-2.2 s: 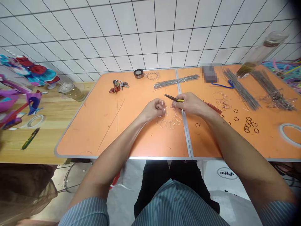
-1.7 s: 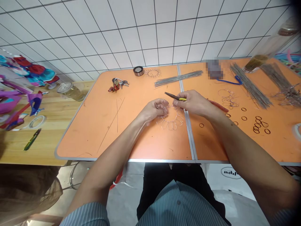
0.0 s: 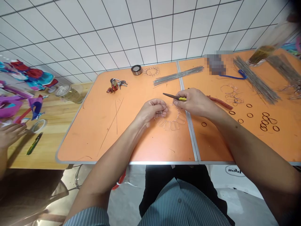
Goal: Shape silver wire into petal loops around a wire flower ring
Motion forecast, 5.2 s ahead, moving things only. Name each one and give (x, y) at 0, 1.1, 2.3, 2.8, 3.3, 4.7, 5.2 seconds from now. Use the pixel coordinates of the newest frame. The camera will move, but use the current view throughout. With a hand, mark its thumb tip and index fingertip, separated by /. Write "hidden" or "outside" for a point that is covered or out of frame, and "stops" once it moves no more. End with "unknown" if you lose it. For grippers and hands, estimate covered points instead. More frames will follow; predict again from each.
silver wire flower ring: (171, 116) (169, 112) (170, 111) (167, 111) (168, 113) (172, 122) (173, 124)
yellow-handled pliers: (176, 97) (180, 92) (175, 94) (180, 91) (189, 80) (181, 89) (180, 89)
left hand: (166, 107)/(164, 106) (162, 105)/(160, 103) (170, 105)/(166, 102) (164, 102)/(162, 101) (166, 102)/(165, 103) (175, 107)/(171, 109) (175, 114)/(174, 112)
right hand: (175, 102)/(177, 106) (176, 96)/(177, 99) (164, 102)/(170, 102) (171, 97)/(174, 100) (174, 88)/(180, 90) (167, 95)/(175, 95) (167, 96)/(176, 96)

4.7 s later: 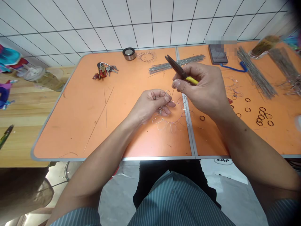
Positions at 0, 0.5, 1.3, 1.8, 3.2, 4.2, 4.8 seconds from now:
silver wire flower ring: (170, 116) (172, 117) (170, 118) (167, 112) (164, 101) stops
yellow-handled pliers: (184, 75) (182, 77) (180, 77) (183, 74) (175, 97) stops
left hand: (174, 98)/(169, 101) (174, 106)/(173, 104) (178, 100)/(174, 101) (167, 90)/(164, 96) (154, 78)/(152, 83) stops
right hand: (167, 82)/(177, 83) (166, 85)/(177, 85) (165, 82)/(175, 87) (169, 74)/(175, 83) (170, 99)/(170, 99) stops

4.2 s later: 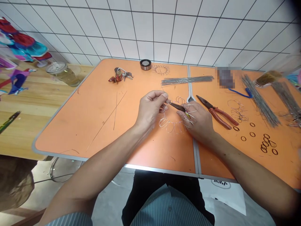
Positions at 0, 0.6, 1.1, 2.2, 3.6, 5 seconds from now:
silver wire flower ring: (175, 114) (175, 114) (175, 114) (175, 114) (178, 124) (178, 125)
yellow-handled pliers: (183, 110) (184, 111) (184, 111) (184, 111) (194, 102) (188, 109)
left hand: (169, 93)/(166, 97) (169, 94)/(166, 98) (167, 95)/(165, 97) (167, 94)/(165, 97) (178, 105)/(175, 108) (179, 108)/(176, 110)
right hand: (179, 111)/(179, 111) (180, 111)/(180, 112) (180, 111)/(180, 112) (180, 111)/(178, 115) (185, 108)/(187, 109) (177, 113)/(183, 116)

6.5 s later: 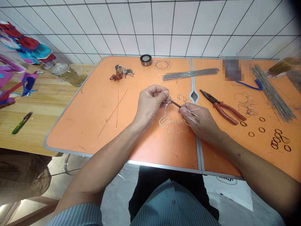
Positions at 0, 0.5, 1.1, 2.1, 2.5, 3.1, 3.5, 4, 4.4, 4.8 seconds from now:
yellow-handled pliers: (182, 108) (182, 108) (182, 108) (182, 109) (182, 108) (182, 109) (182, 109) (183, 110) (182, 109) (181, 117)
right hand: (182, 107)/(185, 118) (181, 107)/(183, 118) (181, 107)/(183, 118) (181, 107)/(183, 118) (181, 107)/(183, 118) (181, 108)/(185, 119) (181, 108)/(190, 121) (180, 108)/(186, 120) (180, 106)/(182, 117) (184, 112)/(181, 112)

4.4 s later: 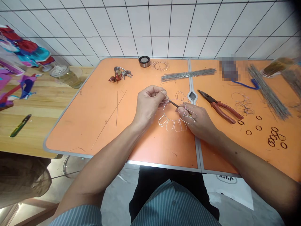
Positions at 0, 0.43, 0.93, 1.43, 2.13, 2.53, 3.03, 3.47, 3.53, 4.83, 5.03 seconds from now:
silver wire flower ring: (174, 111) (173, 114) (179, 127) (183, 122) (181, 125) (181, 125) (181, 126) stops
yellow-handled pliers: (181, 109) (179, 117) (182, 118) stops
left hand: (168, 91)/(164, 93) (170, 92)/(166, 95) (188, 111)/(182, 112) (186, 108)/(184, 108) (188, 109)/(185, 111) (187, 109)/(184, 111) (188, 109)/(184, 111) (189, 109)/(184, 111) (189, 109)/(184, 112) (186, 113)/(186, 111) (188, 112)/(185, 114)
right hand: (179, 106)/(180, 116) (182, 112)/(179, 112) (181, 100)/(185, 105) (188, 91)/(191, 98) (185, 96)/(191, 101) (184, 95)/(191, 101) (184, 96)/(190, 102) (184, 96)/(190, 102) (183, 97)/(190, 102) (183, 97)/(190, 102) (182, 98)/(188, 104)

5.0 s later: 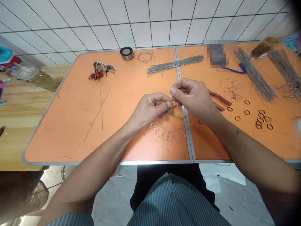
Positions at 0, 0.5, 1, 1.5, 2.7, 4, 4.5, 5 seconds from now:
silver wire flower ring: (168, 121) (159, 105) (154, 98) (153, 95) (146, 86) (148, 89) stops
red-handled pliers: (217, 99) (217, 99) (217, 99) (206, 91) hidden (135, 95) stops
left hand: (175, 104)/(172, 107) (155, 84)/(152, 89) (144, 75)/(143, 81) (139, 74)/(139, 80) (130, 66)/(129, 73) (133, 67)/(133, 75) (134, 69)/(134, 76) (135, 70)/(133, 77)
right hand: (166, 90)/(174, 95) (175, 108)/(172, 103) (191, 100)/(192, 95) (207, 93)/(206, 89) unknown

